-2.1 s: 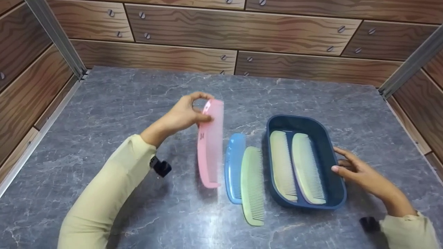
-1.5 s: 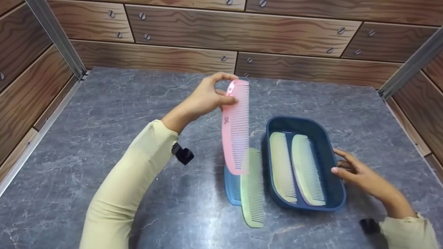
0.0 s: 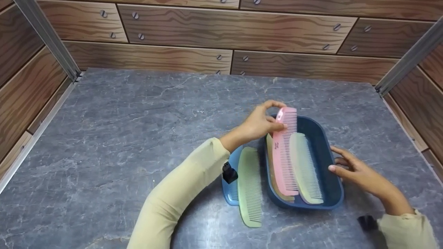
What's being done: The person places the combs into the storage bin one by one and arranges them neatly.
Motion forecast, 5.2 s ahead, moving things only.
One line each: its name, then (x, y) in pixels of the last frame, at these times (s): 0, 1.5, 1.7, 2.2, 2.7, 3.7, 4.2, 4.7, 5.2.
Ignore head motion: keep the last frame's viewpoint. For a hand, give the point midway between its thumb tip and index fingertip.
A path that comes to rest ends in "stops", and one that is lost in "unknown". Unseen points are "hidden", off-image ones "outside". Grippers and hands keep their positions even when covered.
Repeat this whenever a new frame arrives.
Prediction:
pink comb: (285, 151) (282, 161) (281, 161) (284, 168) stops
left hand: (290, 122) (285, 132) (285, 132) (284, 132) (288, 132) (313, 159) (307, 169) (301, 173) (294, 176)

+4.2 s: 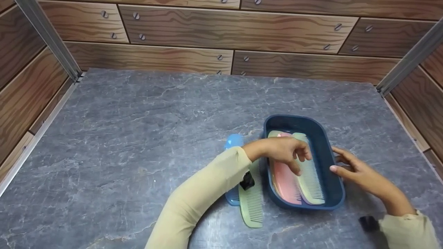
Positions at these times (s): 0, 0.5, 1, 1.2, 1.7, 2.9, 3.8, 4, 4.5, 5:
left hand: (308, 169) (302, 173) (295, 176) (293, 177) (292, 177) (286, 143) (255, 145) (254, 148) (253, 154) (253, 158)

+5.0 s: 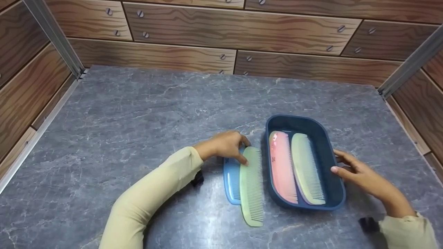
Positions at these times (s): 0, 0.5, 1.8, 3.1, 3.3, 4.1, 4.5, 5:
light green comb: (251, 186) (250, 187) (249, 186) (247, 171) (251, 165) (272, 135) (288, 137) (305, 150)
left hand: (255, 157) (253, 158) (252, 156) (252, 138) (257, 132) (271, 105) (287, 108) (304, 121)

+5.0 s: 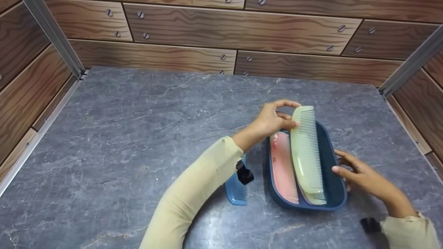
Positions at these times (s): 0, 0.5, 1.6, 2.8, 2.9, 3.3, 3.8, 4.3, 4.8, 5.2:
light green comb: (305, 150) (316, 162) (309, 165) (306, 167) stops
left hand: (304, 121) (316, 131) (310, 137) (305, 139) (305, 141) (308, 146) (314, 163) (316, 176) (315, 184) (312, 185)

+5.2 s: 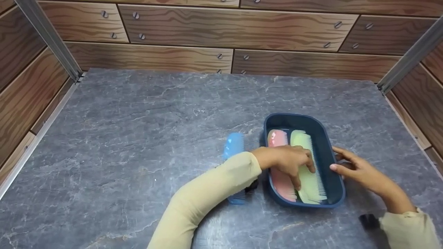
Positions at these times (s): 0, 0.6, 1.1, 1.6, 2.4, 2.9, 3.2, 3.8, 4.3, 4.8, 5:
blue comb: (237, 197) (237, 197) (237, 197) (237, 197) (237, 197) (237, 197) (233, 169) (233, 168) (232, 169) (228, 175) (228, 177)
left hand: (311, 183) (314, 179) (320, 176) (304, 155) (251, 139) (241, 139) (240, 142) (240, 145) (239, 147) (235, 150) (234, 151)

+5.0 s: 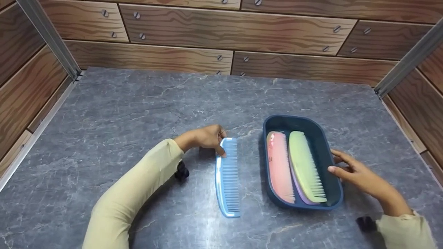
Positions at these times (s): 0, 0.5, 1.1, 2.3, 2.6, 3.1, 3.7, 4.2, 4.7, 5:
blue comb: (228, 178) (227, 178) (227, 178) (237, 160) (245, 151) (264, 141) (280, 150) (282, 161) stops
left hand: (233, 152) (232, 151) (231, 150) (245, 130) (253, 120) (270, 110) (284, 119) (290, 131) (286, 133) (284, 134)

